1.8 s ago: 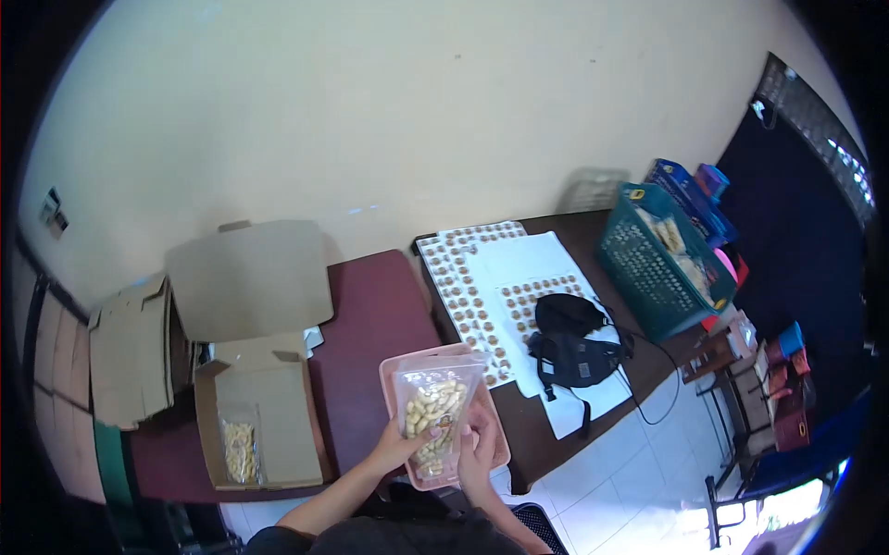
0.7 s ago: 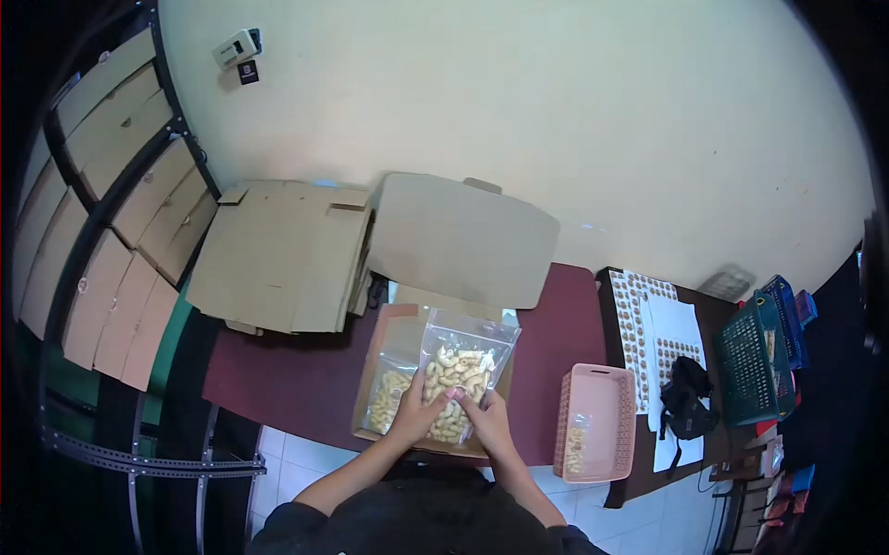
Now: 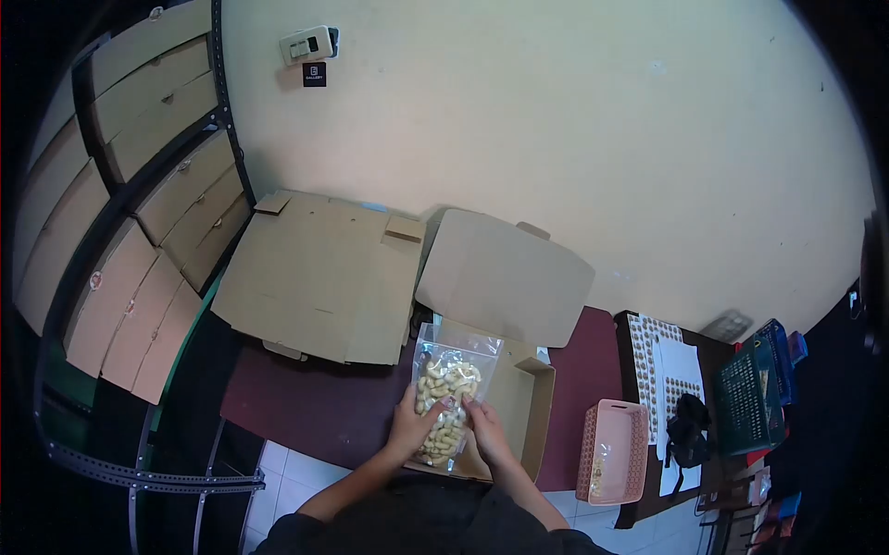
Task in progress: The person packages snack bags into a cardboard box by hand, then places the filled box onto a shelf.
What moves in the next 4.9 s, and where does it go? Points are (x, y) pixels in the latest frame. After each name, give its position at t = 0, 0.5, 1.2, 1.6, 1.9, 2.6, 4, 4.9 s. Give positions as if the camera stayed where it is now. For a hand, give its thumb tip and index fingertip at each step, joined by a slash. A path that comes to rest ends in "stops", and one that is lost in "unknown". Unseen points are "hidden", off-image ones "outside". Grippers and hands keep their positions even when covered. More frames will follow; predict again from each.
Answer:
large clear zip bag of snacks: (449, 393) (449, 393) (469, 399) (490, 397) (490, 396) (479, 398) stops
left hand: (445, 401)/(432, 387) (443, 399)/(436, 384) (459, 407)/(450, 394) (490, 424)/(469, 393) (488, 424)/(469, 391) (472, 406)/(463, 391) (480, 422)/(470, 388) (470, 407)/(463, 386)
right hand: (465, 399)/(457, 404) (459, 398)/(454, 403) (476, 411)/(471, 406) (495, 408)/(491, 403) stops

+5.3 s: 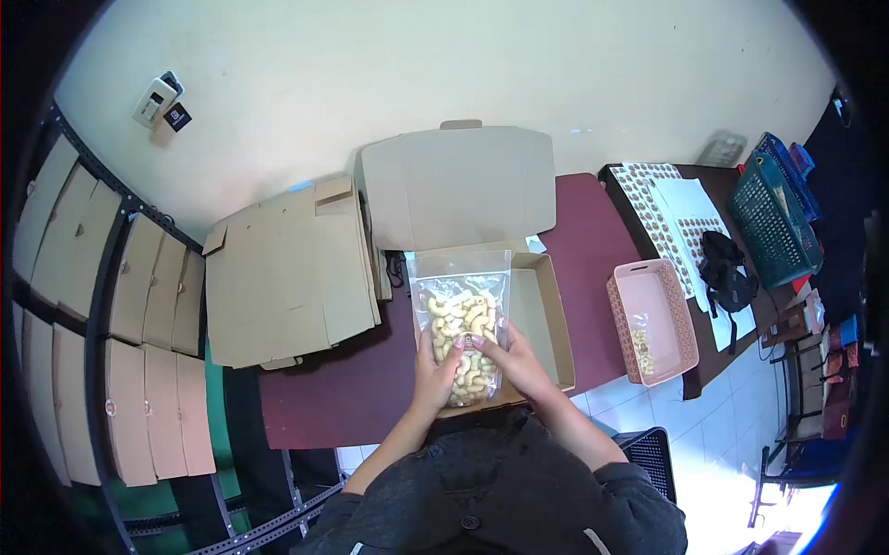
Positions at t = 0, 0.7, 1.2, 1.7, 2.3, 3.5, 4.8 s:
large clear zip bag of snacks: (464, 330) (484, 349) (462, 364) (482, 357) (463, 347) (474, 364) (480, 381)
left hand: (459, 341)/(448, 321) (481, 379)/(463, 338) (444, 336)/(442, 331) (418, 325)/(426, 309) (482, 371)/(468, 340) (462, 348)/(456, 332) (439, 364)/(453, 347)
right hand: (477, 341)/(475, 321) (515, 309)/(508, 307) (483, 337)/(475, 338) (512, 327)/(497, 328) (481, 343)/(480, 325) (479, 343)/(473, 340) (513, 360)/(498, 365)

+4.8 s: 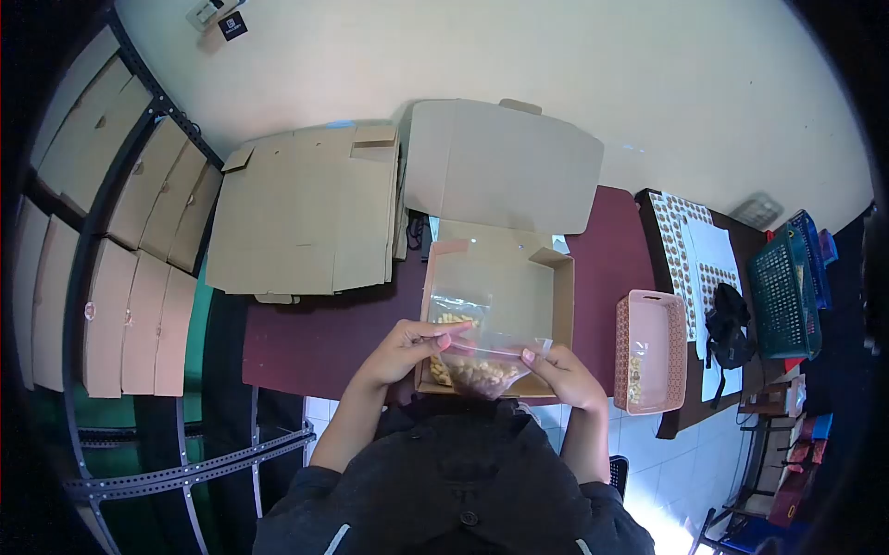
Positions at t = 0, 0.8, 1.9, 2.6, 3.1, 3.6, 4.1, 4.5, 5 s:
large clear zip bag of snacks: (485, 368) (493, 339) (511, 332) (497, 348) (500, 357) stops
small clear zip bag of snacks: (635, 375) (635, 375) (635, 375) (635, 375) (635, 375) (632, 377) (646, 354) (648, 338) (606, 355)
left hand: (449, 340)/(466, 326) (448, 327)/(446, 309) (484, 359)/(474, 321) (461, 373)/(452, 330) (582, 362)/(586, 330) (651, 376)/(639, 355) (656, 360)/(651, 347) (653, 345)/(641, 324) (611, 367)/(610, 349)
right hand: (525, 355)/(505, 355) (535, 336)/(532, 330) (519, 335)/(519, 339) (507, 350)/(521, 363) (625, 351)/(622, 352) (635, 385)/(645, 377) (642, 369)/(644, 365) (657, 358)/(657, 348) (617, 364)/(618, 351)

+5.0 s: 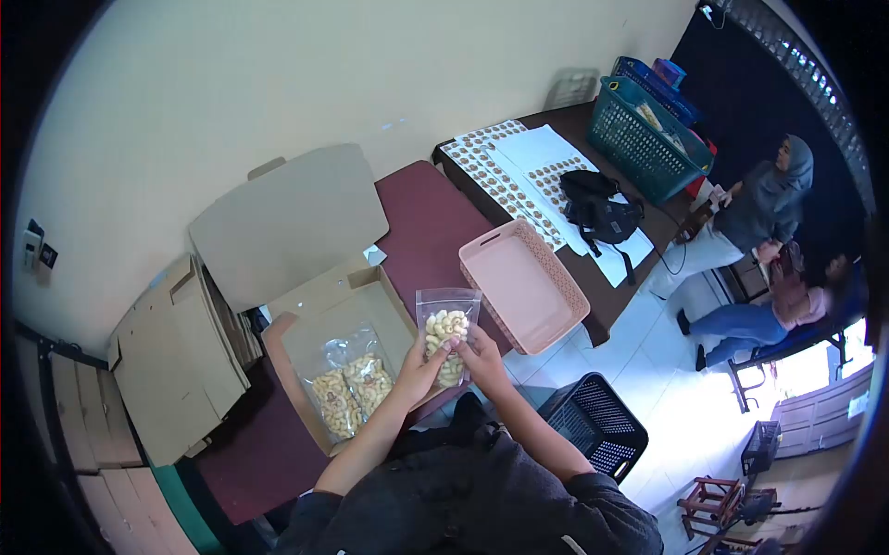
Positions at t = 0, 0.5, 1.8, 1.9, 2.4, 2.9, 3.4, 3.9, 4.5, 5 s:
small clear zip bag of snacks: (446, 334) (394, 371) (319, 381) (319, 380) (321, 378) (346, 381) (338, 375) (350, 373) (370, 369) (371, 362)
left hand: (450, 345)/(446, 327) (383, 382)/(387, 362) (309, 391)/(312, 372) (304, 389)/(311, 374) (316, 394)/(316, 377) (346, 397)/(330, 366) (348, 403)/(327, 366) (353, 387)/(336, 360) (372, 374)/(356, 348) (368, 369)/(357, 344)
right hand: (454, 339)/(452, 324) (401, 374)/(396, 364) (326, 383)/(322, 374) (322, 384)/(319, 375) (325, 384)/(321, 372) (341, 388)/(341, 371) (334, 387)/(335, 365) (349, 383)/(343, 367) (374, 372)/(366, 355) (376, 359)/(364, 352)

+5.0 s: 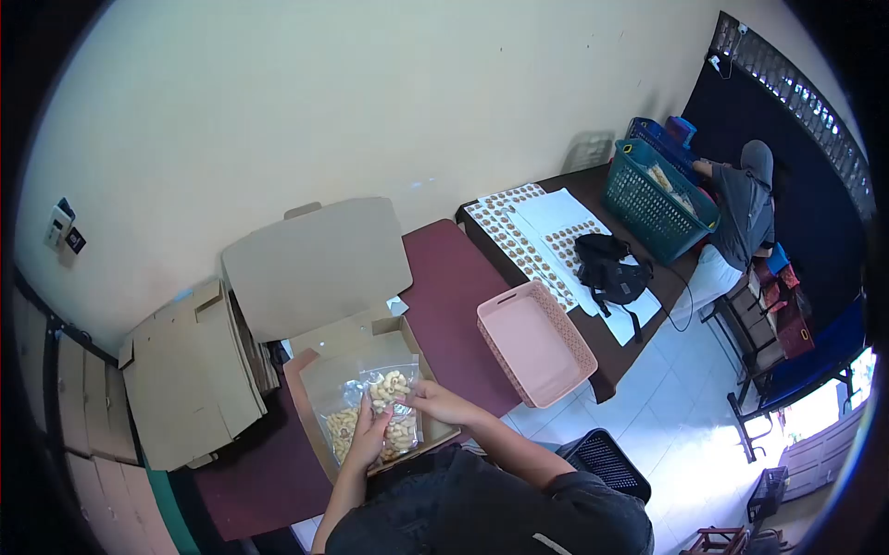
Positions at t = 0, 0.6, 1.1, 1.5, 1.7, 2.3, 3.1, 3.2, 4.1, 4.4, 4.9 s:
small clear zip bag of snacks: (392, 402) (379, 394) (379, 398) (380, 400) (378, 400) (371, 402) (364, 396) (371, 396) (368, 390) (367, 406) (367, 383)
left hand: (389, 408)/(379, 385) (373, 395)/(365, 379) (373, 400)/(365, 384) (373, 401)/(366, 386) (373, 403)/(366, 387) (379, 415)/(357, 385) (367, 401)/(350, 385) (377, 403)/(359, 382) (360, 392)/(353, 379) (356, 397)/(348, 386) (284, 399)/(288, 388)
right hand: (398, 399)/(387, 392) (387, 394)/(380, 381) (389, 400)/(385, 383) (386, 412)/(385, 386) (390, 409)/(384, 386) (377, 400)/(372, 390) (365, 390)/(360, 388) (374, 388)/(367, 387) (380, 376)/(371, 376) (370, 381)/(369, 380) (385, 360)/(379, 358)

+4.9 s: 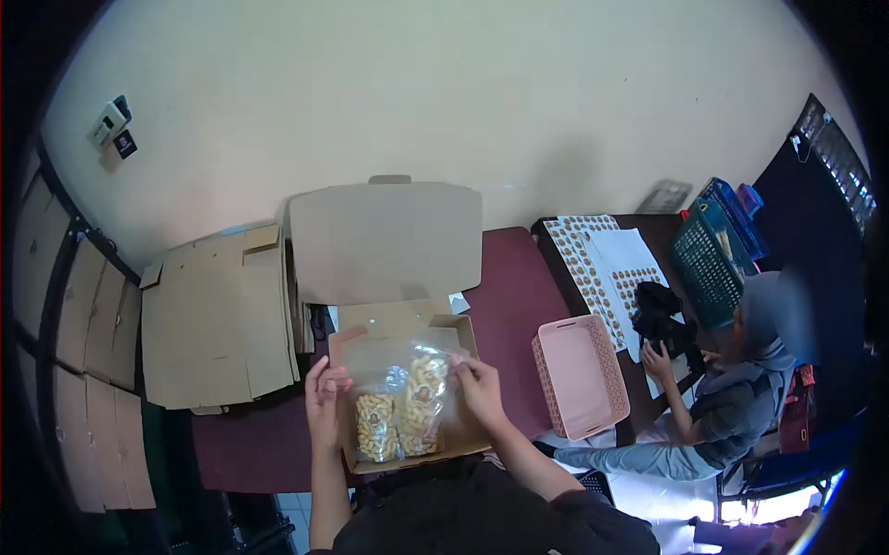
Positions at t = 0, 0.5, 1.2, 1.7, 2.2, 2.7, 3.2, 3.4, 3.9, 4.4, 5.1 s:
small clear zip bag of snacks: (428, 382) (400, 399) (410, 417) (419, 401) (398, 386) (421, 418) (384, 433) (375, 434) (358, 426) (421, 425) (395, 418)
left hand: (336, 380)/(341, 368) (412, 420)/(400, 389) (389, 405)/(391, 396) (420, 410)/(398, 376) (404, 402)/(386, 377) (417, 417)/(413, 394) (384, 444)/(382, 416) (371, 438)/(373, 413) (350, 424)/(351, 407) (427, 423)/(415, 401) (397, 419)/(389, 395)
right hand: (454, 364)/(446, 359) (413, 415)/(412, 381) (427, 395)/(422, 401) (438, 367)/(437, 377) (410, 398)/(404, 391) (432, 416)/(422, 416) (400, 435)/(391, 428) (383, 435)/(382, 428) (360, 427)/(357, 419) (437, 393)/(433, 396) (409, 399)/(404, 393)

